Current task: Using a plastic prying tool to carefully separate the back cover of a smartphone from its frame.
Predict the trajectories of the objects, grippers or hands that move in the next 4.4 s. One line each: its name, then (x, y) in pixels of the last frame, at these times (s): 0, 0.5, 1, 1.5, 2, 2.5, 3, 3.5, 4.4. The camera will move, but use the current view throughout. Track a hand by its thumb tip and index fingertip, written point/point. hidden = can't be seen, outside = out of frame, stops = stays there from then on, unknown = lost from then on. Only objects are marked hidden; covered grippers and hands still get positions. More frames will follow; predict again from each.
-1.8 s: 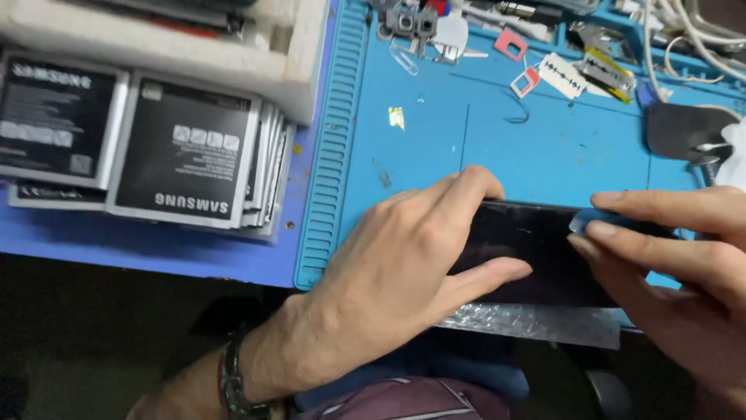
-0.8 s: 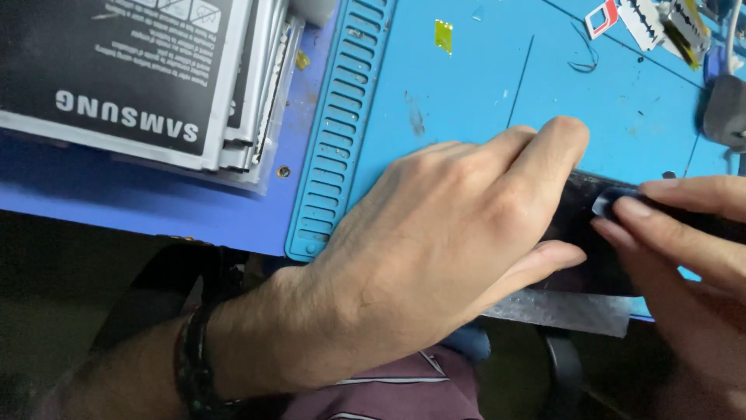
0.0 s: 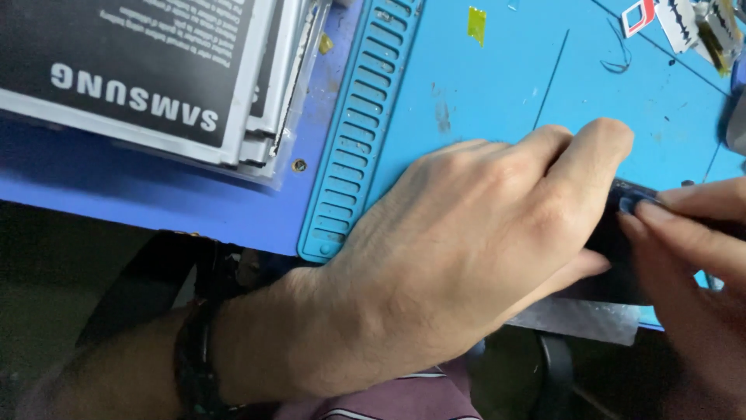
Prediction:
blue plastic pry pick: (633, 204) (624, 196) (609, 192) (634, 199) (616, 193) (624, 192) (633, 193) outside outside
black smartphone: (618, 245) (615, 243) (603, 239) (619, 243) (607, 239) (613, 238) (620, 239) (624, 242) (605, 240)
left hand: (587, 276)/(581, 185) (588, 278)/(578, 187) (585, 269)/(577, 185) (589, 280)/(579, 189) (585, 269)/(581, 185) (587, 277)/(580, 191) (591, 281)/(584, 190) (626, 272)/(611, 184) (630, 268)/(617, 182)
right hand: (635, 225)/(649, 206) (630, 222)/(643, 201) (614, 217)/(623, 201) (637, 222)/(660, 203) (621, 218)/(628, 201) (627, 218)/(638, 197) (632, 213)/(643, 199) outside outside

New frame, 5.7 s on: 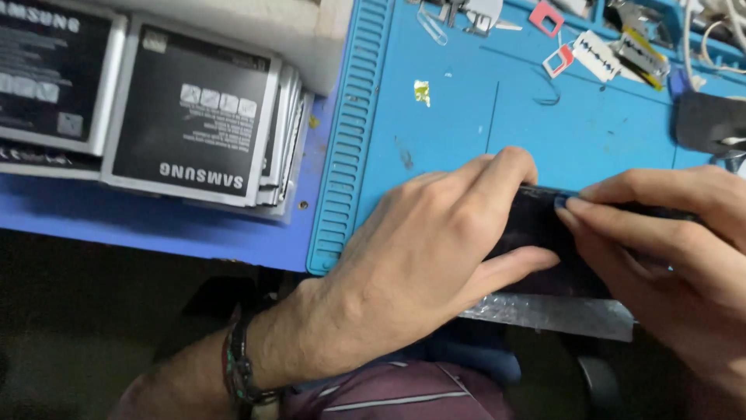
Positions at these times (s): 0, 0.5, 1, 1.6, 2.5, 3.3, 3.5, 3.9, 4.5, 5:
blue plastic pry pick: (563, 202) (567, 202) (577, 202) (568, 198) (544, 198) (562, 196) (595, 206) (577, 205) (570, 204) (544, 195)
black smartphone: (557, 239) (544, 235) (545, 233) (543, 234) (534, 234) (519, 234) (532, 234) (525, 240) (520, 238) (530, 230)
left hand: (551, 263)/(519, 195) (545, 264)/(511, 193) (544, 268)/(507, 195) (542, 267)/(506, 198) (539, 261)/(508, 198) (551, 259)/(530, 195) (570, 260)/(533, 195) (570, 260)/(548, 198) (572, 257)/(538, 199) (551, 258)/(527, 195)
right hand: (568, 213)/(578, 204) (570, 220)/(575, 210) (585, 222)/(587, 212) (578, 216)/(574, 208) (554, 215)/(559, 202) (595, 241)/(571, 203) (621, 250)/(599, 215) (611, 252)/(585, 217) (609, 253)/(579, 217) (558, 224)/(561, 208)

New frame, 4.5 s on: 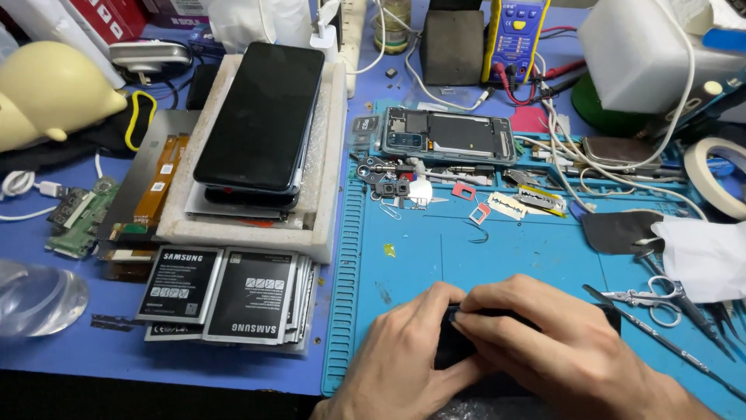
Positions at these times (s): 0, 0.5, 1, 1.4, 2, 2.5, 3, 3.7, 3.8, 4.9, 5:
blue plastic pry pick: (453, 316) (457, 311) (481, 314) (503, 312) (510, 308) (509, 307) (501, 305) (500, 312) (492, 310) (481, 308) (491, 311)
left hand: (494, 354)/(465, 314) (485, 357)/(453, 312) (485, 362)/(442, 316) (479, 357)/(436, 316) (480, 360)/(435, 316) (478, 357)/(433, 315) (478, 359)/(433, 315) (473, 352)/(431, 315) (470, 347)/(432, 316) (474, 350)/(433, 316) (478, 357)/(434, 314)
right hand: (480, 344)/(463, 323) (470, 330)/(468, 319) (491, 321)/(488, 314) (514, 322)/(510, 321) (519, 319)/(518, 316) (517, 314)/(517, 318) (509, 318)/(510, 317) (508, 324)/(506, 322) (497, 320)/(496, 322) (486, 321)/(483, 325) (500, 322)/(497, 321)

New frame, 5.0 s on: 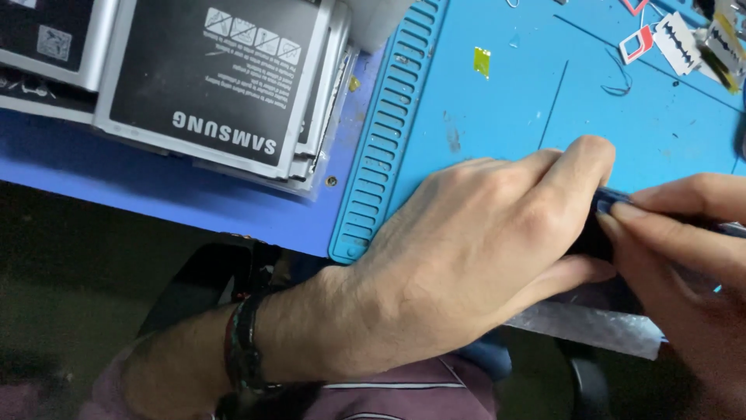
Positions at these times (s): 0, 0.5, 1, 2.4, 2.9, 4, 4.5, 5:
blue plastic pry pick: (606, 205) (598, 205) (587, 198) (664, 219) (634, 206) (582, 190) stops
black smartphone: (596, 241) (590, 242) (584, 240) (582, 247) (569, 249) stops
left hand: (600, 272)/(574, 198) (601, 270)/(578, 199) (613, 273)/(613, 144) (633, 285)/(632, 98) (621, 279)/(635, 104) (613, 267)/(617, 101) (615, 268)/(614, 95) (605, 268)/(607, 96)
right hand: (616, 224)/(609, 222) (617, 229)/(606, 217) (598, 217)/(614, 204) (704, 277)/(676, 236) (673, 262)/(659, 226) (581, 213)/(574, 195) (577, 204)/(568, 200) (584, 204)/(566, 192)

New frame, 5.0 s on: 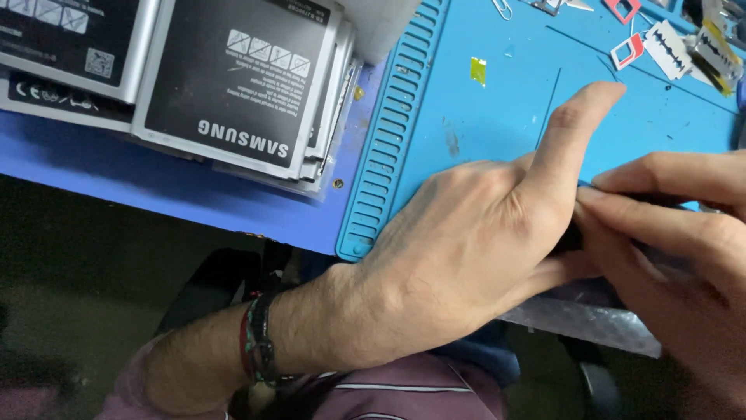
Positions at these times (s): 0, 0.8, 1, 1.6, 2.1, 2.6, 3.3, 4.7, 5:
blue plastic pry pick: (583, 186) (587, 186) (585, 187) (602, 201) (598, 203) (592, 194) (639, 194) (641, 197) (642, 202)
black smartphone: (572, 239) (576, 240) (572, 241) (591, 238) (590, 238) (591, 234) (586, 244) stops
left hand: (610, 263)/(608, 95) (612, 269)/(615, 95) (611, 258)/(617, 94) (603, 269)/(626, 93) (613, 263)/(628, 92) (619, 263)/(628, 92) (639, 272)/(640, 82) (636, 274)/(641, 88) (642, 274)/(641, 86)
right hand: (588, 202)/(570, 190) (587, 201)/(570, 190) (574, 207)/(573, 190) (619, 221)/(619, 209) (609, 225)/(616, 219) (606, 220)/(610, 204) (672, 250)/(655, 209) (676, 249)/(646, 216) (674, 255)/(652, 219)

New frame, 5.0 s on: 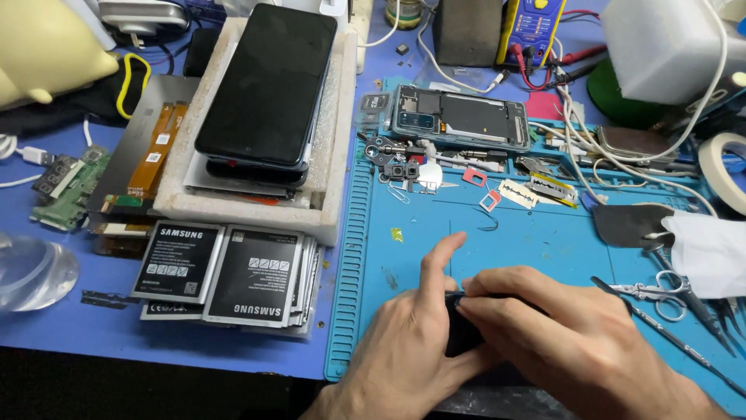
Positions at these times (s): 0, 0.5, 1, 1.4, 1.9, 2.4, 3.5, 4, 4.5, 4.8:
right hand: (484, 328)/(469, 309) (478, 320)/(463, 307) (481, 319)/(471, 309) (465, 311)/(459, 303) (483, 313)/(481, 307) (482, 313)/(475, 306) (488, 334)/(471, 313) stops

